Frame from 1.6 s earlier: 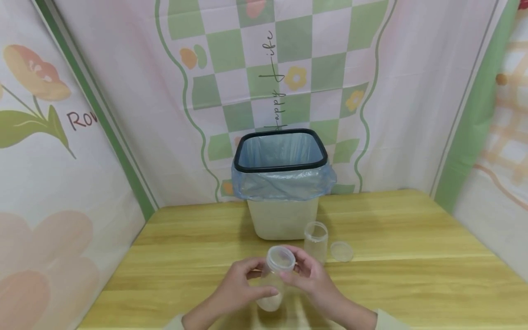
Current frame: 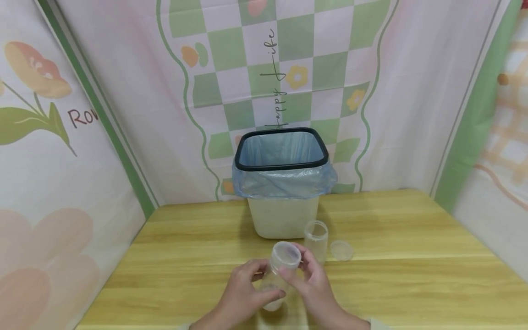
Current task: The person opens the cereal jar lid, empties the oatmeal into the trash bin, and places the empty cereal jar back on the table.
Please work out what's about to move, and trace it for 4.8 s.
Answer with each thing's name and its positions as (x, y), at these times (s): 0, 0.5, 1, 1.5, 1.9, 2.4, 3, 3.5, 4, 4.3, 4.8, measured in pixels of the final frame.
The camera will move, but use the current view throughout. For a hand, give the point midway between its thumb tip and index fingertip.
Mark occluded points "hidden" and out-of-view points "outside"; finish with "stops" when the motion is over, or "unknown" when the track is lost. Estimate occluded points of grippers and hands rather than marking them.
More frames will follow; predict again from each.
round clear plastic jar lid: (287, 254) (298, 246) (311, 243) (323, 243) (332, 243) (343, 241) (358, 236) (365, 237) (370, 240) (372, 244) (372, 246)
right hand: (293, 257) (309, 247) (321, 245) (332, 246) (340, 246) (352, 243) (368, 238) (376, 239) (382, 240) (388, 245) (386, 246)

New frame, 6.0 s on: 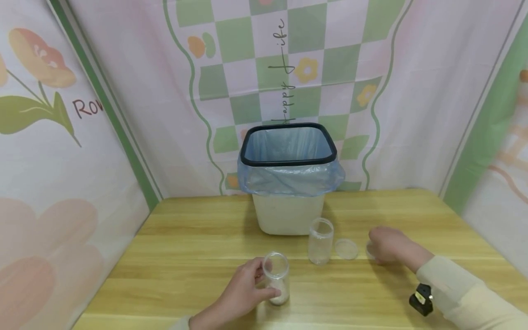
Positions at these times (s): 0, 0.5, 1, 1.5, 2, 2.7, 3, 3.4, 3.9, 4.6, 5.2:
clear plastic cereal jar: (277, 279) (277, 279) (277, 279) (277, 279) (278, 279) (282, 277) (287, 276) (289, 275) stops
left hand: (288, 278) (288, 276) (289, 271) (290, 269) (289, 269) stops

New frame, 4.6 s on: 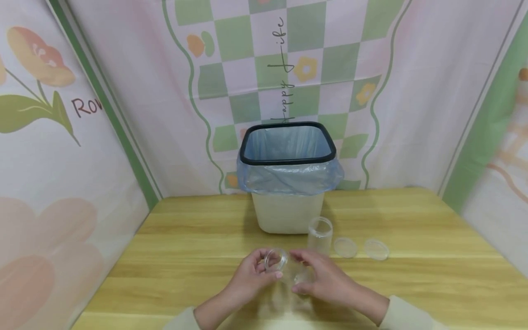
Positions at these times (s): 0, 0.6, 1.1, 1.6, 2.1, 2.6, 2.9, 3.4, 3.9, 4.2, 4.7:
clear plastic cereal jar: (290, 271) (290, 271) (293, 270) (298, 269) (302, 269) (305, 269) (307, 267) (314, 261) (322, 253) (330, 239) (347, 210)
left hand: (289, 264) (289, 264) (282, 252) (267, 222) (262, 194) (268, 170) (270, 160) (273, 155) stops
right hand: (301, 271) (300, 271) (303, 270) (308, 270) (313, 270) (317, 271) (318, 271) (324, 265) (332, 256) (342, 243) (358, 215)

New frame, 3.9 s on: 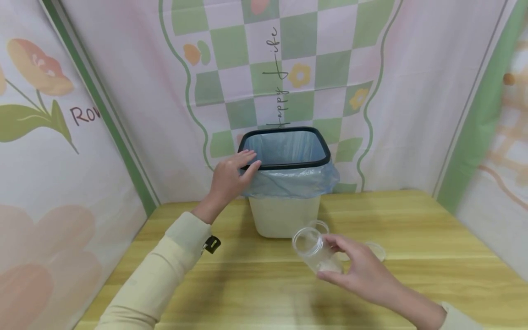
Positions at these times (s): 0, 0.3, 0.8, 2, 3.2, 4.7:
clear plastic cereal jar: (318, 255) (326, 241) (341, 212) (351, 143) (317, 121) (307, 130)
right hand: (328, 258) (337, 245) (352, 217) (360, 149) (331, 123) (321, 125)

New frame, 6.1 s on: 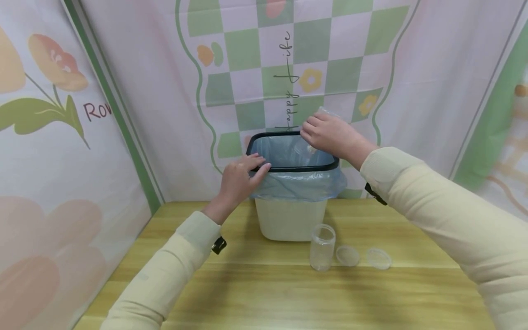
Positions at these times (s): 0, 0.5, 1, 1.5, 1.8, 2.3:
clear plastic cereal jar: (315, 131) (313, 131) (308, 131) (301, 129) (300, 127) (296, 129)
right hand: (323, 131) (317, 132) (310, 135) (306, 135) (305, 135) (302, 136)

